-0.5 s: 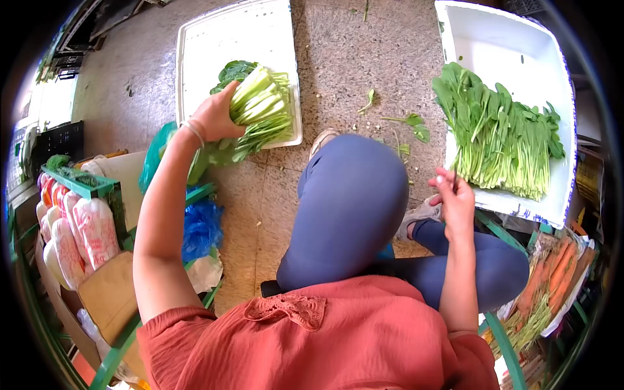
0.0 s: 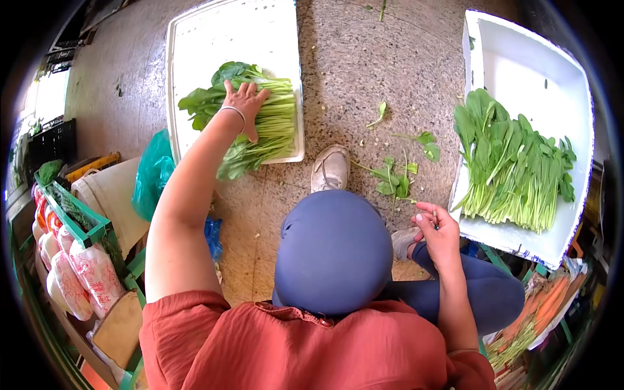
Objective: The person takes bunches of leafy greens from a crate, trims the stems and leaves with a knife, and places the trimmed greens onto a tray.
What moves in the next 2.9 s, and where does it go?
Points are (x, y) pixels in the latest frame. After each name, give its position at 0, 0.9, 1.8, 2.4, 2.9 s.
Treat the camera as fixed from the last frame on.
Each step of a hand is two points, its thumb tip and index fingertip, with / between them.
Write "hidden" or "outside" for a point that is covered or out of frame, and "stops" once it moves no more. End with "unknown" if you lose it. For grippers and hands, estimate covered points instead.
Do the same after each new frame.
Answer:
small knife: (436, 220) (451, 235) (496, 217) hidden hidden
left hand: (252, 138)/(268, 93) (245, 70)/(257, 70) (265, 72)/(254, 69) (268, 316)/(270, 277) (142, 273)/(160, 262)
right hand: (419, 216)/(419, 205) (437, 231)/(436, 220) (480, 216)/(475, 205) (467, 260)/(459, 257) (603, 207)/(601, 203)

